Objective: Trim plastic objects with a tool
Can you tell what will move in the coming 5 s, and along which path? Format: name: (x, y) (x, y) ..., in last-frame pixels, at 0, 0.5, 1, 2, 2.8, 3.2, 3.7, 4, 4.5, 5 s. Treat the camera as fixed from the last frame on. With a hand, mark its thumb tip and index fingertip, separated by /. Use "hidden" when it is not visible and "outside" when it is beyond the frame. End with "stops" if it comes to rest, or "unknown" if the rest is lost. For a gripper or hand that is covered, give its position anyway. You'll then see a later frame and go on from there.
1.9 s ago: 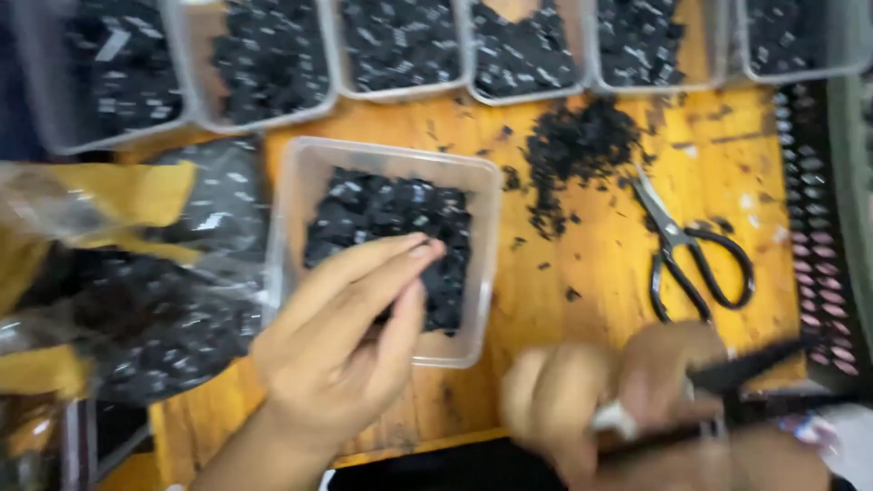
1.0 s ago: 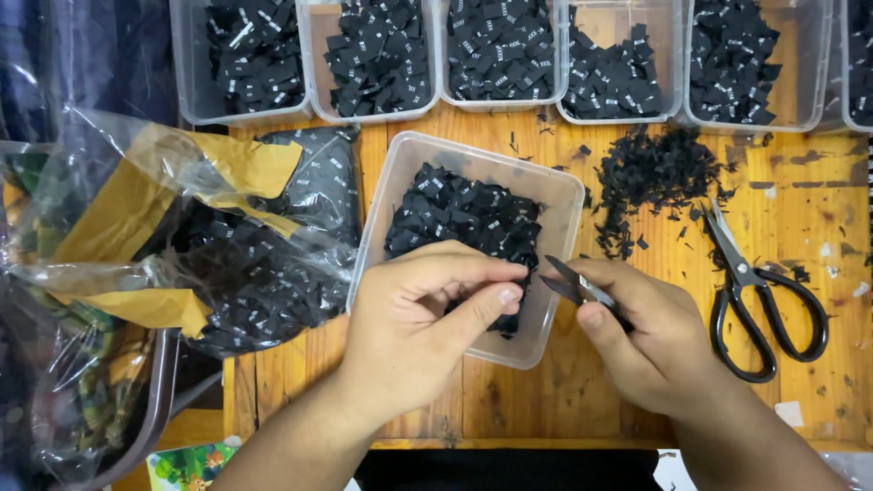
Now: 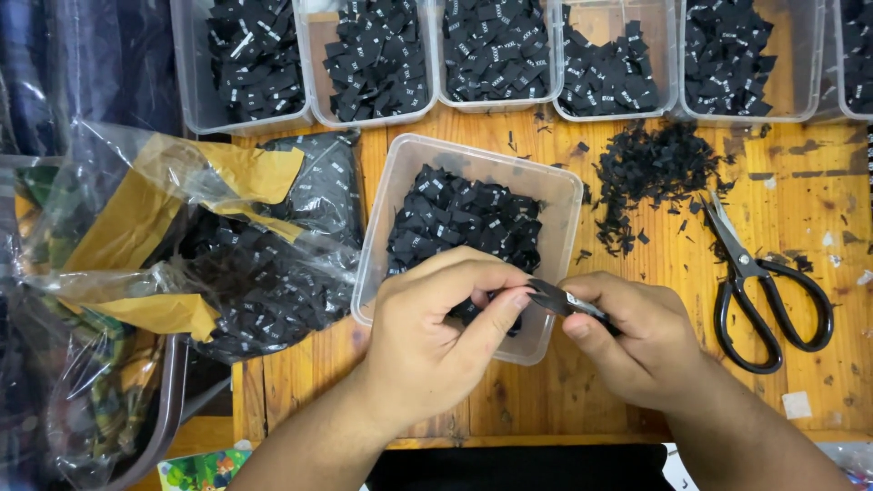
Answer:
small black thread snips: (567, 301) (567, 304) (566, 306) (567, 310) (663, 247) (661, 257) (681, 248) (679, 245) (641, 265) (632, 273)
left hand: (523, 290)/(526, 286) (525, 294)/(532, 289) (527, 293)/(531, 290) (535, 302)/(538, 295) (519, 291)/(529, 242) (414, 212)/(427, 210) (405, 263)/(404, 269) (419, 252)/(420, 267) (473, 268)/(489, 278) (569, 280)/(592, 250)
right hand: (573, 322)/(556, 299) (571, 323)/(555, 304) (568, 324)/(554, 305) (565, 326)/(554, 307) (676, 277)/(631, 270) (671, 284)/(631, 273) (690, 278)/(641, 264) (691, 271)/(642, 257) (651, 290)/(610, 252) (593, 270)/(591, 281)

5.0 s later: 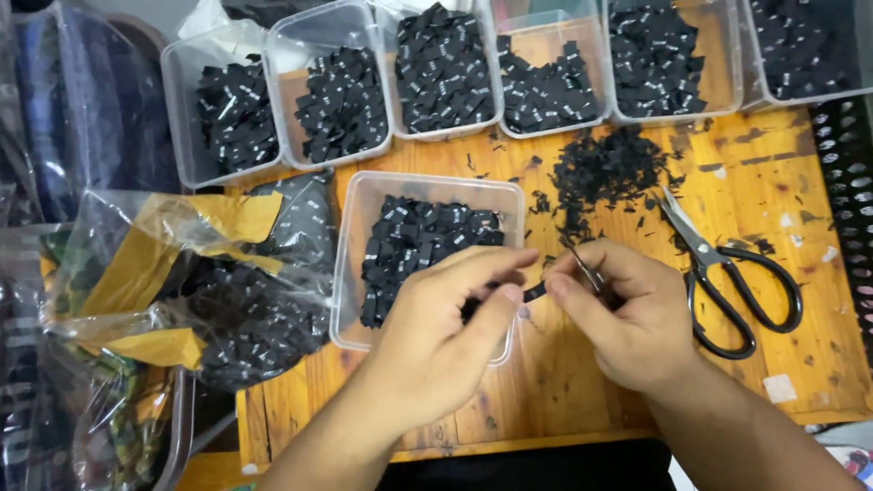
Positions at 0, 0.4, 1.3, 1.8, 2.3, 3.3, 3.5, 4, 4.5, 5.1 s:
small black thread snips: (591, 274) (598, 258) (566, 296) (566, 298) (566, 298) (612, 272) (582, 294) (575, 298) (573, 299) (597, 273)
small black label: (533, 292) (551, 266) (537, 277) (538, 280) (538, 281) (552, 283) (549, 282) (542, 280) stops
left hand: (516, 287)/(539, 256) (541, 282)/(549, 259) (531, 281)/(537, 275) (535, 285)/(536, 277) (534, 286)/(537, 281) (540, 288)/(558, 271) (539, 283)/(551, 274) (533, 287)/(541, 279) (527, 287)/(540, 280) (532, 294)/(540, 263)
right hand: (555, 275)/(555, 286) (605, 278)/(581, 263) (572, 312)/(556, 303) (570, 315)/(558, 306) (571, 317)/(557, 310) (629, 278)/(583, 278) (585, 310)/(570, 294) (575, 312)/(563, 301) (573, 312)/(563, 304) (611, 293)/(578, 286)

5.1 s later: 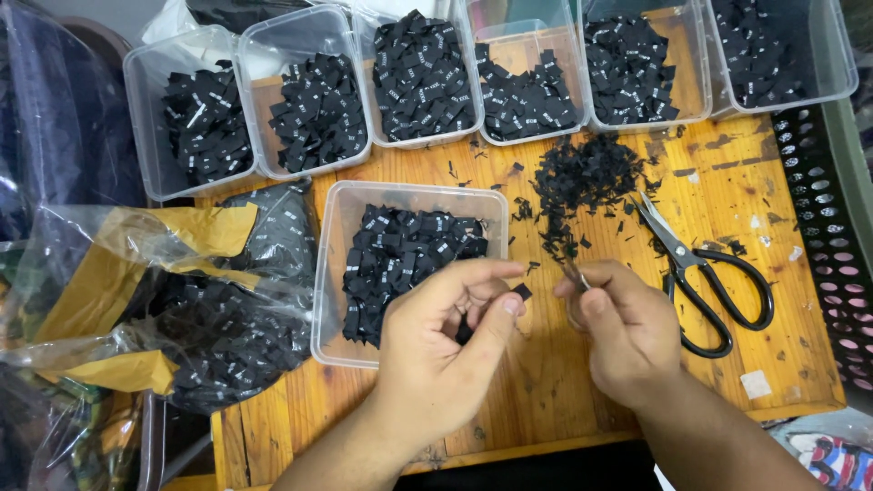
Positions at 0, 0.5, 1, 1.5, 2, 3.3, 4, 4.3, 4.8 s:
small black thread snips: (577, 277) (592, 293) (597, 286) (580, 301) (573, 306) (563, 293) (545, 302) stops
small black label: (521, 291) (550, 307) (545, 270) (537, 302) (535, 301) (517, 286) (518, 291) stops
left hand: (514, 301)/(521, 270) (537, 316)/(546, 310) (499, 324)/(555, 279) (535, 317)/(543, 278) (531, 315)/(540, 287) (513, 300)/(509, 273) (515, 299)/(516, 289) (512, 297)/(517, 294) (516, 301)/(518, 299)
right hand: (591, 297)/(559, 290) (558, 307)/(559, 307) (571, 307)/(568, 287) (549, 318)/(557, 317) (547, 324)/(554, 326) (565, 319)/(547, 317) (554, 319)/(539, 322) stops

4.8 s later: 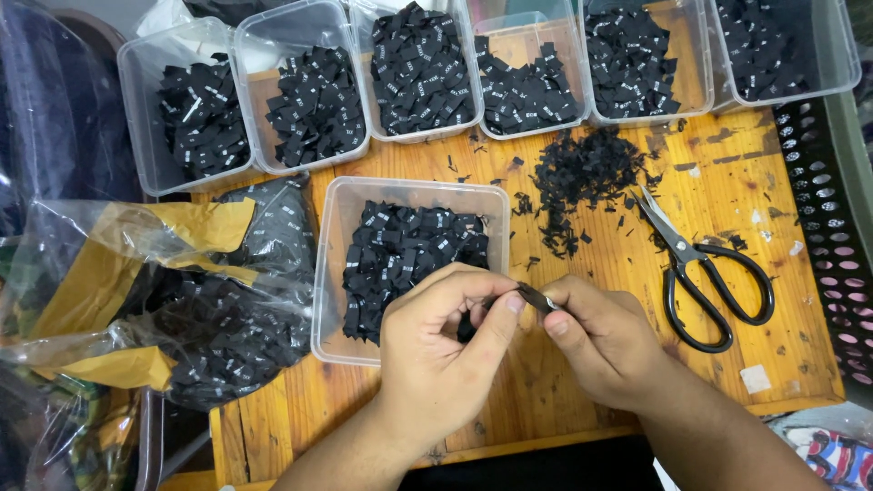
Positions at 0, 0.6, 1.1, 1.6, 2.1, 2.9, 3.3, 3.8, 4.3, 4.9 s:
small black thread snips: (543, 301) (574, 271) (580, 267) (581, 265) (569, 302) (868, 36) (711, 118) (510, 224) (508, 229) (506, 232)
square clear plastic tub of black labels: (412, 273) (412, 273) (412, 273) (412, 273) (412, 273) (412, 273) (400, 296) (393, 294) (388, 295) (381, 294)
small black label: (521, 289) (517, 285) (368, 217) (396, 224) (522, 323) hidden hidden hidden hidden hidden
left hand: (516, 297)/(518, 295) (512, 294)/(520, 282) (366, 234)/(348, 199) (390, 233)/(383, 233) (517, 334)/(512, 321) (419, 286)/(438, 257) (433, 312)/(462, 249) (436, 299)/(434, 294) (442, 262)/(441, 272) (433, 270)/(444, 262)
right hand: (552, 319)/(537, 320) (585, 292)/(566, 309) (588, 294)/(565, 295) (588, 287)/(571, 283) (530, 307)/(531, 314) (830, 26)/(828, 42) (668, 143)/(671, 106) (484, 237)/(477, 206) (489, 238)/(482, 212) (492, 239)/(482, 213)

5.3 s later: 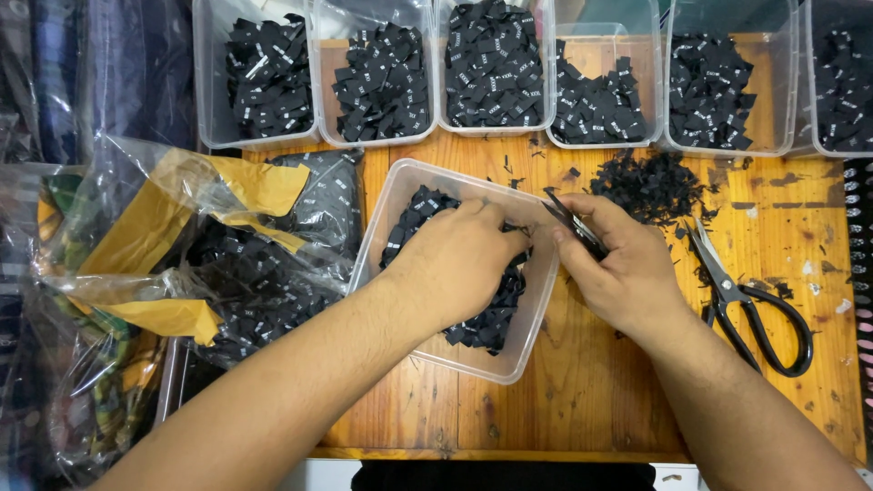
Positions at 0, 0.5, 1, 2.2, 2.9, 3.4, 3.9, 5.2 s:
small black thread snips: (577, 225) (576, 227) (575, 226) (668, 195) (569, 242) (579, 251) (620, 246) (643, 251)
square clear plastic tub of black labels: (454, 269) (454, 269) (454, 269) (454, 269) (465, 261) (475, 263) (469, 252) (469, 252)
left hand: (495, 254)/(510, 249) (493, 251)/(510, 242) (496, 248)/(515, 240) (563, 230)/(572, 219) (376, 253)/(437, 251) (444, 247)/(445, 268) (486, 242)/(527, 231) (574, 285)/(572, 225)
right hand: (565, 233)/(558, 205) (566, 233)/(558, 205) (565, 233)/(556, 202) (637, 200)/(615, 203) (546, 254)/(556, 183) (552, 261)/(564, 189) (582, 242)/(604, 180) (618, 255)/(620, 266)

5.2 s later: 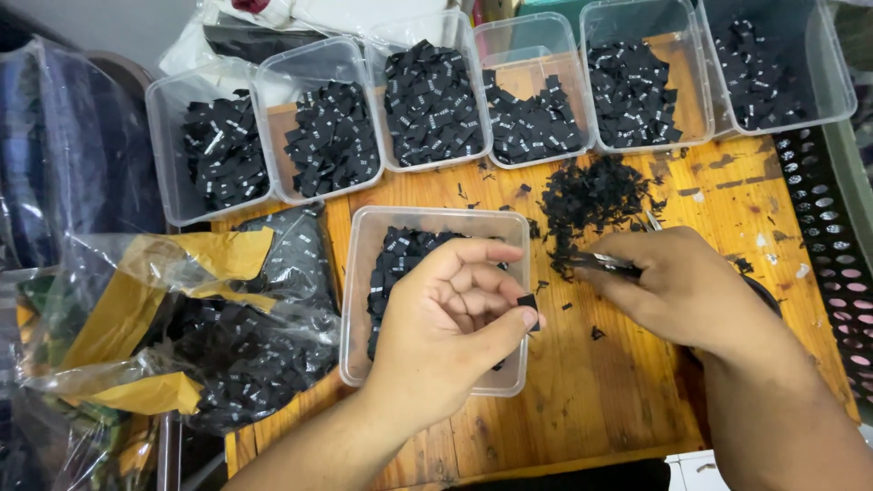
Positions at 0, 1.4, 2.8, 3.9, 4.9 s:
small black thread snips: (604, 263) (579, 311) (595, 294) (578, 308) (611, 283)
small black label: (528, 308) (535, 314) (541, 310) (537, 314) (567, 284)
left hand: (532, 316)/(521, 260) (536, 322)/(530, 270) (541, 324)/(525, 300) (534, 326)/(518, 311) (534, 324)/(567, 275)
right hand: (582, 272)/(587, 280) (593, 319)/(574, 320) (601, 299)/(578, 305) (588, 316)/(576, 317) (579, 310)/(575, 286)

